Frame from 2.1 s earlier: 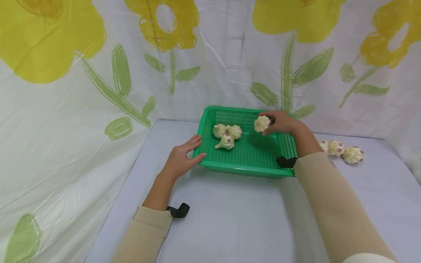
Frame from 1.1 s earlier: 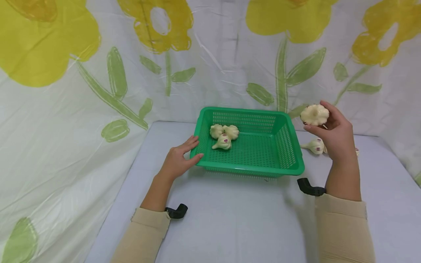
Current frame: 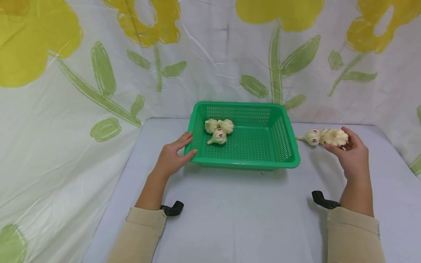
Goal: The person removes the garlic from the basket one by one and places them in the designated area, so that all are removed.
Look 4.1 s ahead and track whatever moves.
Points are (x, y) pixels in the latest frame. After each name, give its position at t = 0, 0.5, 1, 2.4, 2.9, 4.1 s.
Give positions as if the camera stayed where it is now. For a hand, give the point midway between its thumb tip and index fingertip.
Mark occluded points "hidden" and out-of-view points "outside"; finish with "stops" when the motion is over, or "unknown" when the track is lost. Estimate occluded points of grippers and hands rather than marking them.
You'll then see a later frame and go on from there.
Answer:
white garlic bulb: (335, 137) (330, 139) (328, 142) (316, 148) stops
right hand: (330, 136) (326, 137) (324, 139) (314, 147) (313, 146) (320, 137)

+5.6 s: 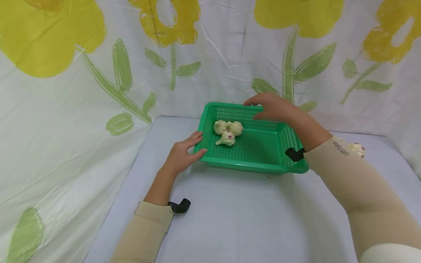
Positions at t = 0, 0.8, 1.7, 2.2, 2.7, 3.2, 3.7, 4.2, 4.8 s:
right hand: (247, 112) (232, 128) (224, 137) (221, 139) (221, 140) (221, 141) (222, 141) (223, 139) (224, 137)

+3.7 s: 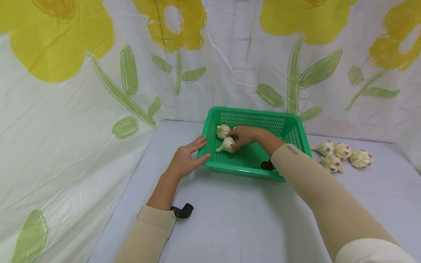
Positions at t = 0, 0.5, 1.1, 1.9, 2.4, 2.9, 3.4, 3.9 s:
white garlic bulb: (228, 145) (229, 144) (229, 142) (231, 131) (242, 118) (266, 120) (290, 121) (320, 122)
right hand: (226, 145) (227, 144) (228, 141) (230, 130) (240, 118) (264, 119) (287, 120) (318, 121)

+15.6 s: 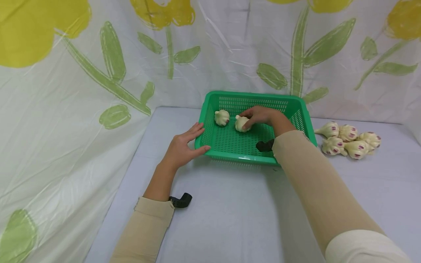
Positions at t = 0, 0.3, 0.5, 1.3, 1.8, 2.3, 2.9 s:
white garlic bulb: (243, 123) (242, 123) (242, 123) (238, 116) (234, 105) (247, 90) (296, 94)
right hand: (238, 122) (238, 122) (237, 121) (234, 115) (231, 104) (242, 88) (291, 90)

